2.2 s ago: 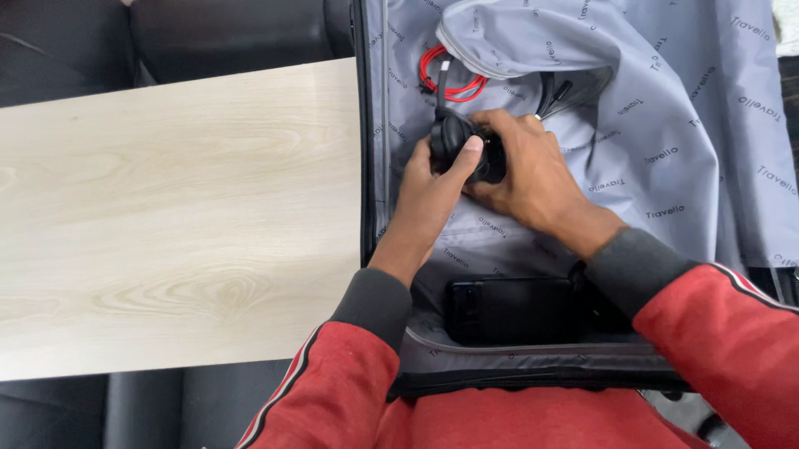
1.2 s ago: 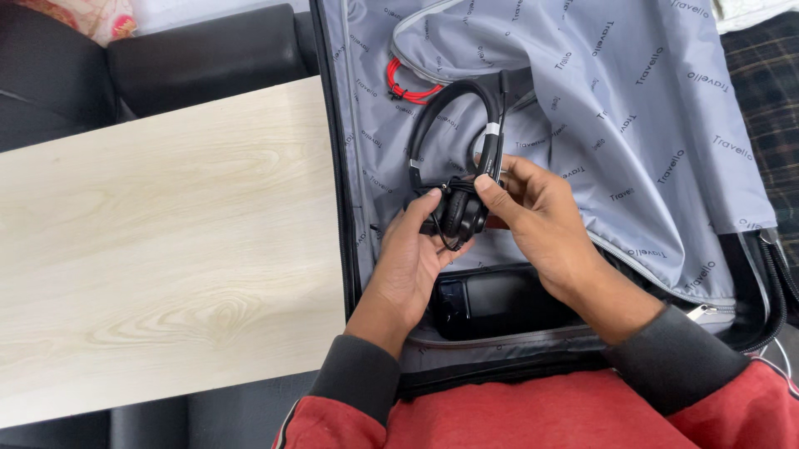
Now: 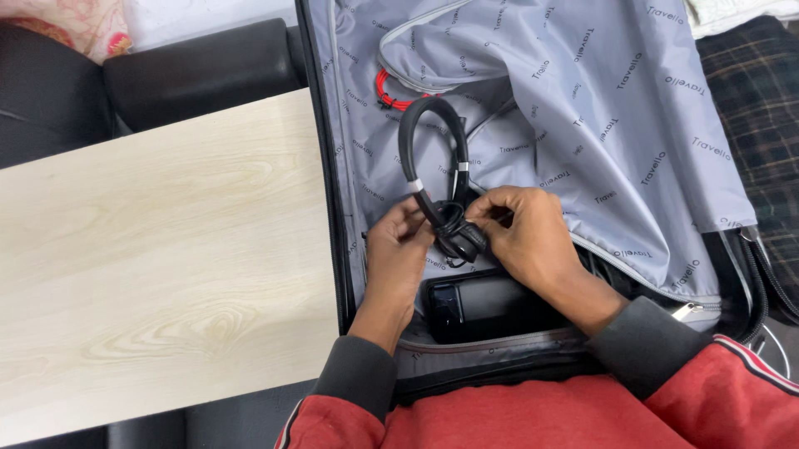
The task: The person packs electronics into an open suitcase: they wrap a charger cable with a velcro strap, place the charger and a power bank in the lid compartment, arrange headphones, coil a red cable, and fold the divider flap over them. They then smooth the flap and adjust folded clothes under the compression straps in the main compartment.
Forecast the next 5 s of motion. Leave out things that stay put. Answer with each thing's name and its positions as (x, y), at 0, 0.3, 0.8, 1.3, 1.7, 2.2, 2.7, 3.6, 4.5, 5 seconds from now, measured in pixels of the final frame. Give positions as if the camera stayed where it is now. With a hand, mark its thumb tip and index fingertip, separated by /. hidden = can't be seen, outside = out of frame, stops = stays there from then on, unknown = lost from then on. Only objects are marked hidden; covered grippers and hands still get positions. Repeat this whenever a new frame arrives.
black headset: (443, 193) (439, 191) (437, 190) (443, 183) (443, 190) (455, 200) (451, 203) (444, 177) (455, 206) (458, 205)
gray fabric divider flap: (568, 125) (568, 125) (568, 125) (568, 125) (568, 125) (568, 125) (587, 94) (611, 84) (608, 157) (608, 157)
left hand: (437, 216)/(437, 196) (432, 217)/(432, 211) (436, 212)/(439, 205) (464, 222)/(460, 181) (475, 212)/(472, 192) (482, 198)/(490, 207) (478, 198)/(474, 191) (432, 157)/(450, 167) (474, 205)/(469, 203) (476, 208)/(470, 208)
right hand: (480, 219)/(474, 212) (479, 196)/(468, 193) (461, 231)/(468, 187) (483, 214)/(471, 186) (489, 204)/(476, 185) (500, 184)/(491, 167) (537, 174)/(543, 141) (583, 126)/(601, 96) (509, 186)/(505, 182) (491, 204)/(507, 173)

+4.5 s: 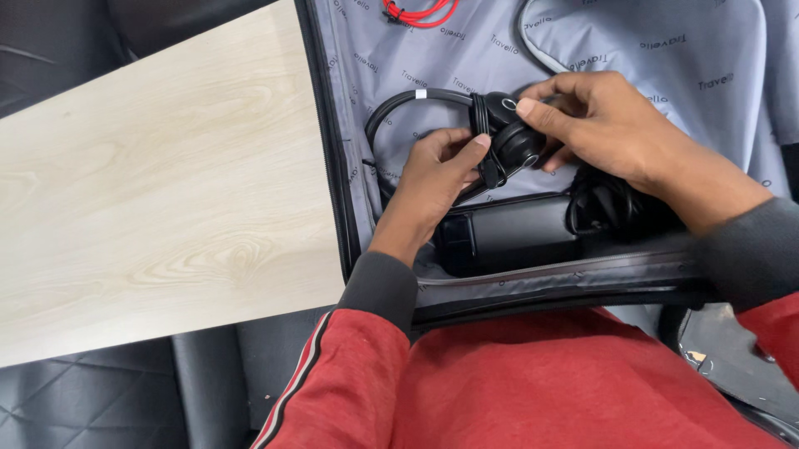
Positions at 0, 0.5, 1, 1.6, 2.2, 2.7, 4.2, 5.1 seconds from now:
black headset: (459, 137) (461, 136) (457, 138) (449, 170) stops
coiled red cable: (418, 9) (418, 9) (418, 9) (418, 9) (407, 31) (435, 56) (469, 112) (475, 97)
gray fabric divider flap: (655, 62) (655, 62) (655, 62) outside outside stops
left hand: (485, 137)/(480, 137) (487, 140)/(481, 142) (485, 145)/(471, 149) (421, 146)/(429, 128) (407, 140)/(418, 119) (430, 88)/(435, 75) (435, 95)/(454, 93) (446, 71)/(464, 66)
right hand: (524, 111)/(520, 108) (502, 134)/(522, 96) (509, 157)/(522, 113) (544, 116)/(549, 100) (411, 72)/(415, 50) (439, 96)/(432, 76) (472, 104)/(451, 114) (489, 74)/(456, 81)

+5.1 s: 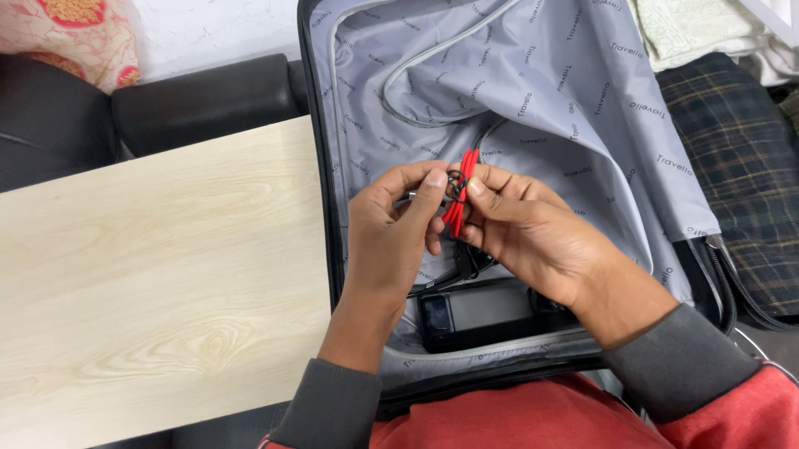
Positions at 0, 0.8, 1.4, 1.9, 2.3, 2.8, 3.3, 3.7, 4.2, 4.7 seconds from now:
coiled red cable: (461, 195) (474, 192) (486, 212) (488, 209) (473, 206) (439, 213) (441, 209) (449, 225) (448, 233) (469, 235)
left hand: (440, 176)/(453, 171) (463, 206)/(460, 188) (475, 215)/(480, 195) (475, 213)/(476, 211) (457, 200)/(456, 202) (448, 214)/(459, 216) (474, 214)/(469, 199) (469, 205)/(473, 208) (461, 215)/(470, 210) (482, 223)/(493, 217)
right hand: (472, 180)/(446, 182) (473, 209)/(460, 206) (496, 204)/(482, 206) (499, 208)/(489, 211) (473, 210)/(469, 209) (470, 215)/(452, 198) (488, 202)/(471, 197) (493, 208)/(479, 204) (483, 216)/(467, 208) (504, 210)/(490, 205)

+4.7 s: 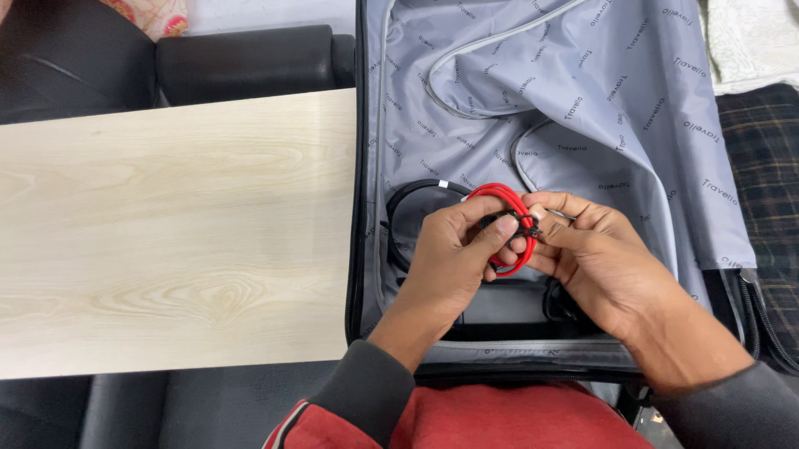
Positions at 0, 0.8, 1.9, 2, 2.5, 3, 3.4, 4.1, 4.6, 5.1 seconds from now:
coiled red cable: (499, 227) (511, 250) (505, 256) (508, 251) (530, 228) (527, 227) (510, 216) (477, 192) (471, 203) (475, 203)
left hand: (513, 219)/(524, 215) (509, 220)/(504, 201) (490, 229)/(484, 218) (495, 229)/(491, 210) (495, 203)/(491, 189) (500, 205)/(503, 201) (504, 229)/(519, 233) (473, 227)/(488, 247) (497, 204)/(487, 215) (498, 207)/(499, 207)
right hand: (535, 210)/(521, 203) (531, 223)/(518, 211) (509, 224)/(512, 221) (505, 227)/(504, 218) (512, 212)/(507, 204) (519, 218)/(508, 212) (524, 242)/(508, 214) (512, 219)/(495, 213) (504, 230)/(504, 235) (511, 225)/(496, 213)

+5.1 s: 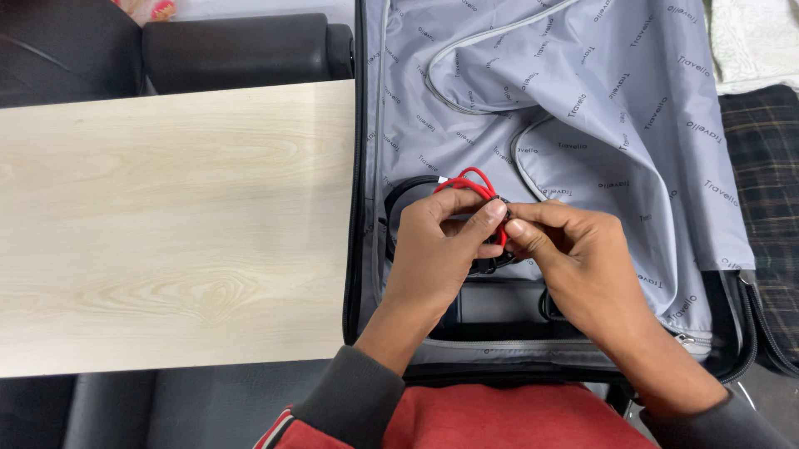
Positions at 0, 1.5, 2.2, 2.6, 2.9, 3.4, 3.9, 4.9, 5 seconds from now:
coiled red cable: (474, 201) (490, 198) (473, 193) (476, 181) (476, 185) (465, 192) (465, 190) (461, 209) (459, 206)
left hand: (499, 205)/(498, 205) (501, 222)/(503, 210) (488, 199)/(496, 204) (468, 186)/(494, 179) (456, 177)/(487, 176) (459, 182)/(490, 183) (491, 222)/(497, 171) (486, 203)/(491, 204) (486, 207)/(490, 202)
right hand: (510, 224)/(495, 211) (522, 221)/(519, 224) (502, 229)/(498, 208) (506, 213)/(502, 190) (505, 220)/(499, 199) (500, 220)/(483, 215) (507, 214)/(484, 218) (490, 238)/(477, 229) (488, 242)/(475, 236)

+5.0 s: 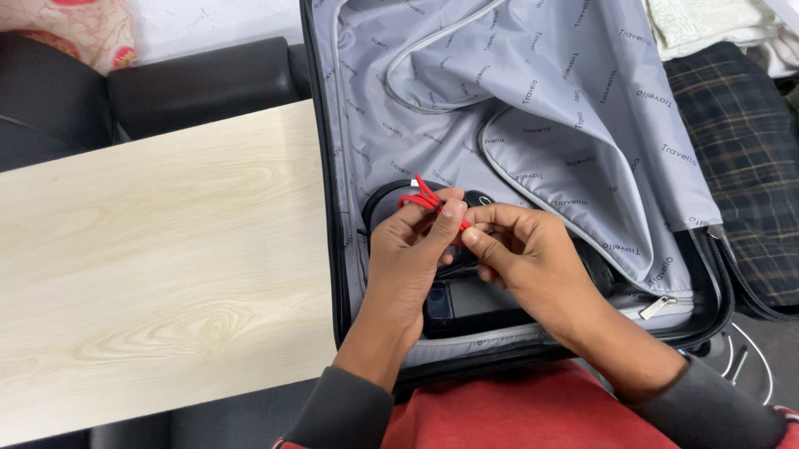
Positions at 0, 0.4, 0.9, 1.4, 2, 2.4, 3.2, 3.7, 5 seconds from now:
coiled red cable: (432, 206) (452, 228) (484, 226) (502, 231) (537, 204) (573, 194) hidden hidden hidden
gray fabric divider flap: (559, 120) (559, 120) (549, 129) (560, 127) (573, 105) (588, 105) (552, 134) (527, 138) (511, 183)
left hand: (457, 204)/(462, 198) (437, 227)/(386, 186) (471, 214)/(450, 195) (505, 233)/(488, 203) (527, 205)/(511, 162) (553, 199)/(554, 160) (463, 127)/(472, 130) (430, 165)/(438, 154) (394, 254)/(409, 227)
right hand: (465, 237)/(453, 233) (500, 229)/(477, 232) (548, 233)/(559, 195) (551, 206)/(551, 197) (639, 145)/(638, 141) (688, 136)/(693, 132) (523, 249)/(519, 233) (529, 228)/(533, 187) (397, 197)/(418, 135)

